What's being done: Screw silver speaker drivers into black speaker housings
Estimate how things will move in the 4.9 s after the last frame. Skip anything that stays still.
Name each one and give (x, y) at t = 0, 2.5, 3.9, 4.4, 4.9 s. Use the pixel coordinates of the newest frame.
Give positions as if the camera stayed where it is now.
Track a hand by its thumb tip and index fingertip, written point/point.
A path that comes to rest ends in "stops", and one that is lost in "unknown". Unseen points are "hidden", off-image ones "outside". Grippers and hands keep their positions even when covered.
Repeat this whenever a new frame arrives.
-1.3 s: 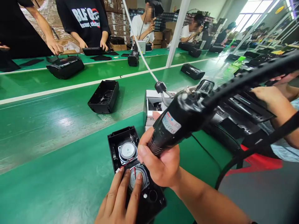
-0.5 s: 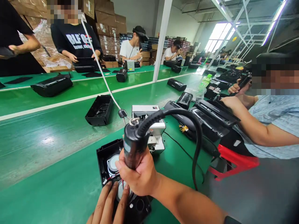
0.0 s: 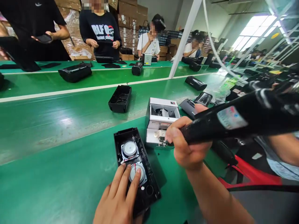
black electric screwdriver: (229, 121) (217, 110) (189, 208) (205, 151) (216, 113)
black speaker housing with two drivers: (135, 168) (104, 191) (104, 192) (102, 186) hidden
left hand: (130, 199)/(138, 173) (127, 197)/(128, 183) (129, 194)/(133, 174) (109, 196)/(119, 174) unknown
right hand: (172, 131)/(194, 107) (173, 125)/(187, 108) (139, 200)/(150, 185) unknown

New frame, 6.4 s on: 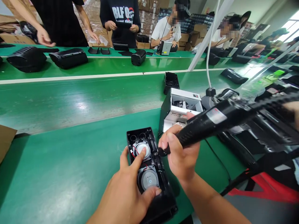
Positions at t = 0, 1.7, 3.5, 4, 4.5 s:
black electric screwdriver: (208, 123) outside outside outside (270, 106)
black speaker housing with two drivers: (149, 174) (160, 140) stops
metal screwdriver bit: (155, 153) (201, 134) (240, 134) (236, 118) (226, 125)
left hand: (147, 184)/(142, 149) (185, 127)/(188, 131) (233, 138)/(211, 149) (191, 100)/(191, 99) (251, 121)/(224, 135)
right hand: (169, 133)/(185, 117) outside outside outside (262, 99)/(279, 94)

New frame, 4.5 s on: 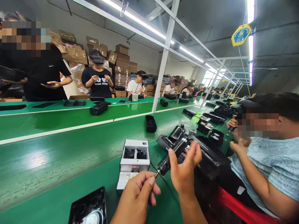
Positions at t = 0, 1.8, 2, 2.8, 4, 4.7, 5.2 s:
black electric screwdriver: (175, 154) hidden (184, 209) (166, 169) (126, 206) (133, 204) (133, 200)
black speaker housing with two drivers: (89, 212) (89, 212) (89, 212) outside outside outside outside
metal screwdriver bit: (156, 175) hidden outside (125, 183) outside outside outside
right hand: (170, 150)/(184, 141) (155, 214)/(151, 173) (192, 217)/(171, 190) (143, 170)/(163, 150) (111, 213)/(126, 184) (116, 206)/(135, 178) (117, 205)/(135, 177)

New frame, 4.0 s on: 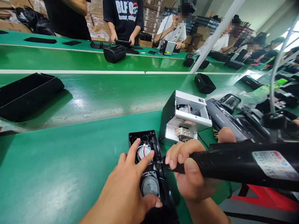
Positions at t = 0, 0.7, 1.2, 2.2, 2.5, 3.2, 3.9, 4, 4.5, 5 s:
black electric screwdriver: (236, 163) (235, 162) (229, 157) outside outside (244, 144) (232, 149) (232, 146) (234, 137) (278, 107)
black speaker housing with two drivers: (149, 175) (151, 175) (147, 177) (178, 175) (174, 176) (161, 170) (165, 165) (166, 165) (183, 170) (174, 177)
metal screwdriver bit: (159, 162) (159, 161) (157, 162) (196, 153) (198, 142) (167, 163) hidden hidden hidden (202, 156)
left hand: (151, 199)/(151, 153) (151, 199)/(151, 151) (152, 201)/(152, 153) (149, 189)/(149, 152) (151, 183)/(147, 147) (147, 193)/(149, 148) (147, 195)/(148, 148) (147, 195)/(149, 147) (145, 187)/(148, 147) (146, 171)/(145, 143)
right hand: (191, 159)/(228, 135) (190, 153)/(233, 131) (189, 153)/(228, 130) (233, 143)/outside (216, 126)/(288, 98) (189, 149)/(222, 117) (176, 154)/(197, 131) unknown

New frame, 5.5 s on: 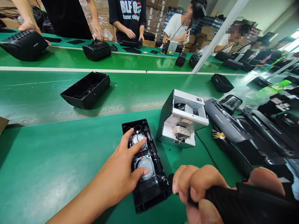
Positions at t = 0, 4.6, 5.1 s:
empty black speaker housing: (86, 90) (126, 85) (111, 134)
left hand: (143, 165)/(144, 139) (125, 95)/(121, 90) (130, 149)/(125, 149)

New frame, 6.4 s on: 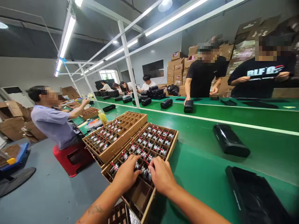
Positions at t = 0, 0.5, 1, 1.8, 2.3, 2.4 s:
empty black speaker housing: (255, 199) (255, 199) (255, 199) (255, 199) outside outside
silver speaker driver with red wire: (150, 171) (234, 181) outside outside outside outside
silver speaker driver with red wire: (138, 167) (142, 168) (202, 170) (205, 186) stops
left hand: (142, 171)/(142, 160) (146, 172)/(144, 169) (205, 170)/(190, 173) outside outside outside
right hand: (151, 168)/(150, 170) (249, 168)/(242, 174) outside outside outside outside

